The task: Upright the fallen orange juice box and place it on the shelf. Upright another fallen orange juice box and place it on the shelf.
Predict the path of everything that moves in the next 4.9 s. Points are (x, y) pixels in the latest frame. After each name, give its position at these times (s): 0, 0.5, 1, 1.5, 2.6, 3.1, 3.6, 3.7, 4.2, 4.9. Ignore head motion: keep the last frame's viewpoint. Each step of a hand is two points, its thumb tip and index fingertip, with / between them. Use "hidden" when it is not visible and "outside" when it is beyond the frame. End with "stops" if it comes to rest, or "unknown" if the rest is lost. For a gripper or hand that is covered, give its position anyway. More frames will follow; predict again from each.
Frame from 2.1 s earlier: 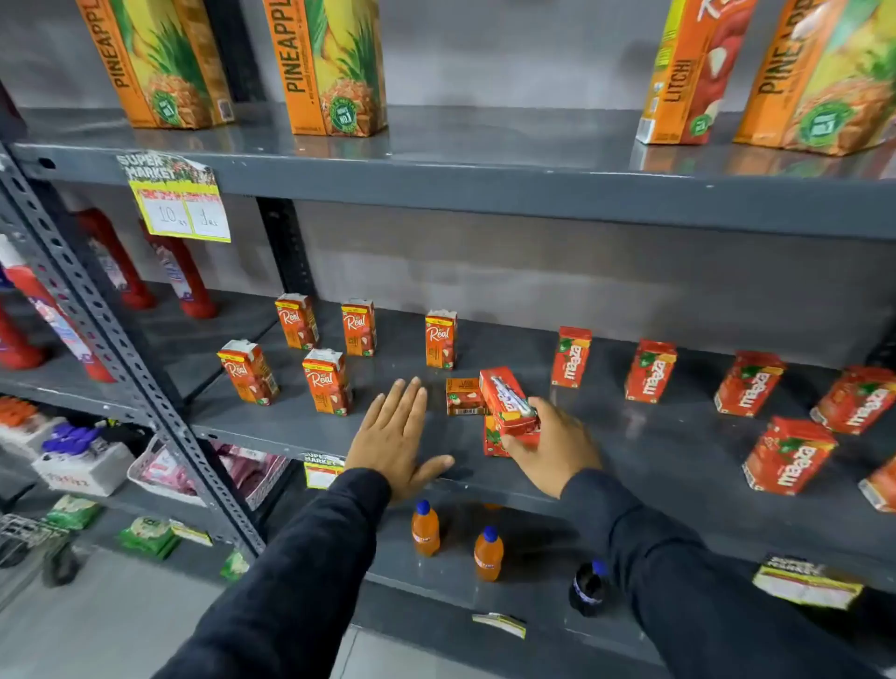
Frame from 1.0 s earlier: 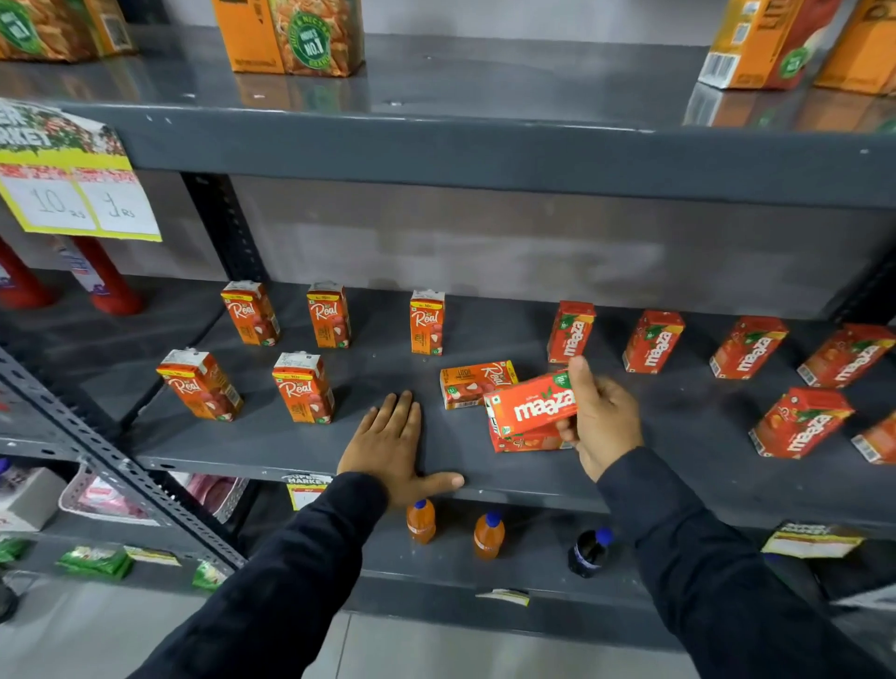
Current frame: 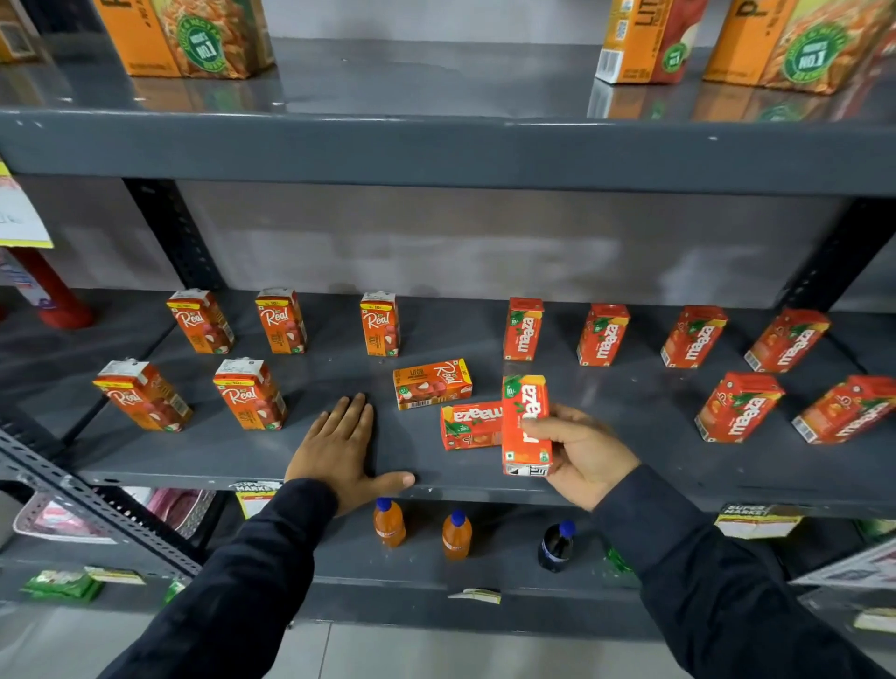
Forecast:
red-orange Maaza juice box: (525, 424) (627, 406) stops
red-orange Maaza juice box: (475, 426) (475, 426) (475, 426) (475, 426) (495, 433) (493, 469) (501, 427) (501, 427) (512, 417) (526, 401)
right hand: (524, 426)/(516, 405) (627, 418)/(638, 382) (624, 433)/(628, 416) (624, 435)/(628, 414) (503, 467)/(513, 434) (513, 467)/(495, 476) (500, 472)/(503, 424) (496, 471)/(503, 419) (511, 447)/(516, 412) (527, 427)/(532, 416)

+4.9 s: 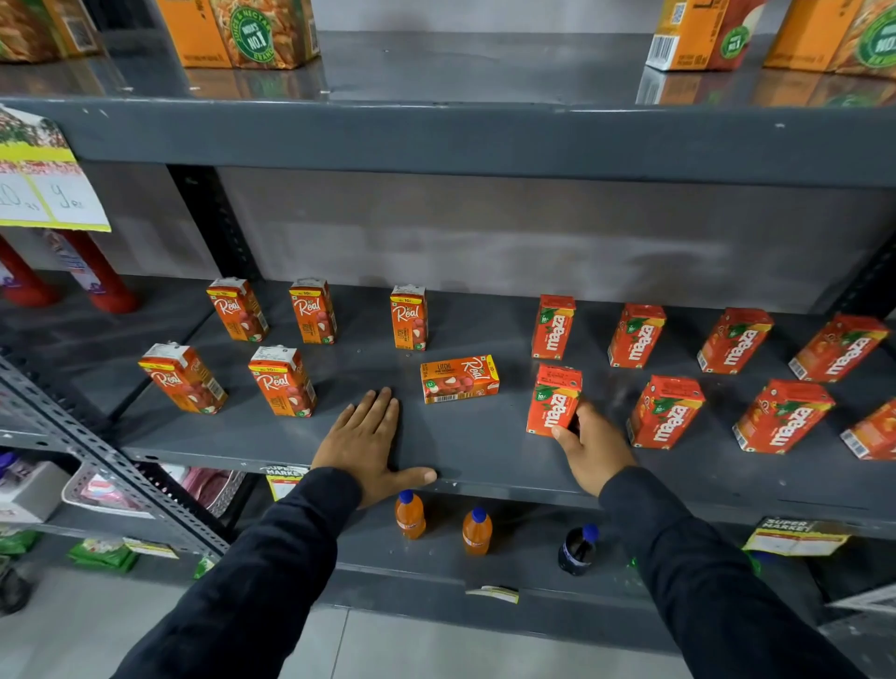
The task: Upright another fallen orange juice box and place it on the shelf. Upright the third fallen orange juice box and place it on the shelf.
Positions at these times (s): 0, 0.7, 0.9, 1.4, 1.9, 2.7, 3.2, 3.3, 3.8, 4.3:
orange Real juice box: (459, 378) (459, 378) (459, 377) (451, 377) (451, 387) (437, 388) (418, 387) (416, 386) (409, 384) (401, 383)
left hand: (435, 475)/(396, 393) (424, 478)/(383, 390) (426, 485)/(382, 388) (409, 440)/(383, 389) (403, 436)/(383, 392) (406, 437)/(383, 392) (405, 436)/(382, 390) (404, 435)/(381, 390) (407, 437)/(378, 388) (407, 436)/(373, 388)
right hand: (554, 427)/(560, 416) (453, 447)/(476, 414) (442, 372)/(477, 390) (422, 371)/(479, 380) (436, 408)/(490, 357) (427, 414)/(459, 359) (412, 413)/(437, 359) (410, 412)/(428, 365) (403, 410)/(414, 376) (392, 409)/(403, 378)

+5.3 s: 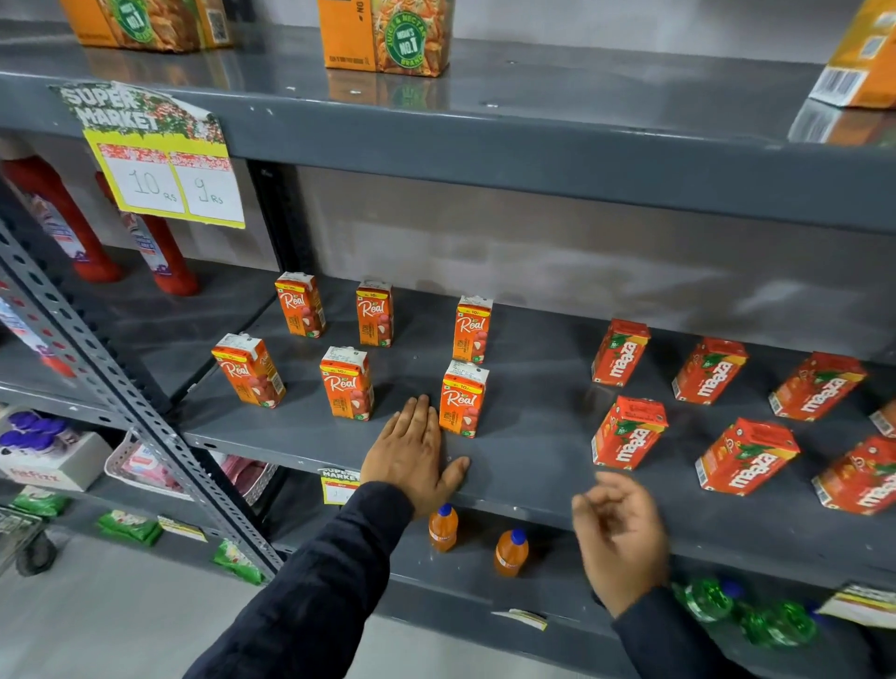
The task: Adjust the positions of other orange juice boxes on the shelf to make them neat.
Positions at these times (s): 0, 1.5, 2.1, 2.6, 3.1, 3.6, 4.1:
left hand: (466, 455)/(432, 400) (456, 457)/(428, 401) (453, 459)/(430, 402) (453, 458)/(427, 404) (455, 458)/(427, 401) (457, 460)/(427, 402) (466, 459)/(412, 402)
right hand: (581, 499)/(604, 471) (462, 433)/(490, 380) (458, 436)/(475, 396) (591, 466)/(643, 436) (593, 472)/(648, 437) (696, 467)/(745, 478) (722, 487)/(826, 465)

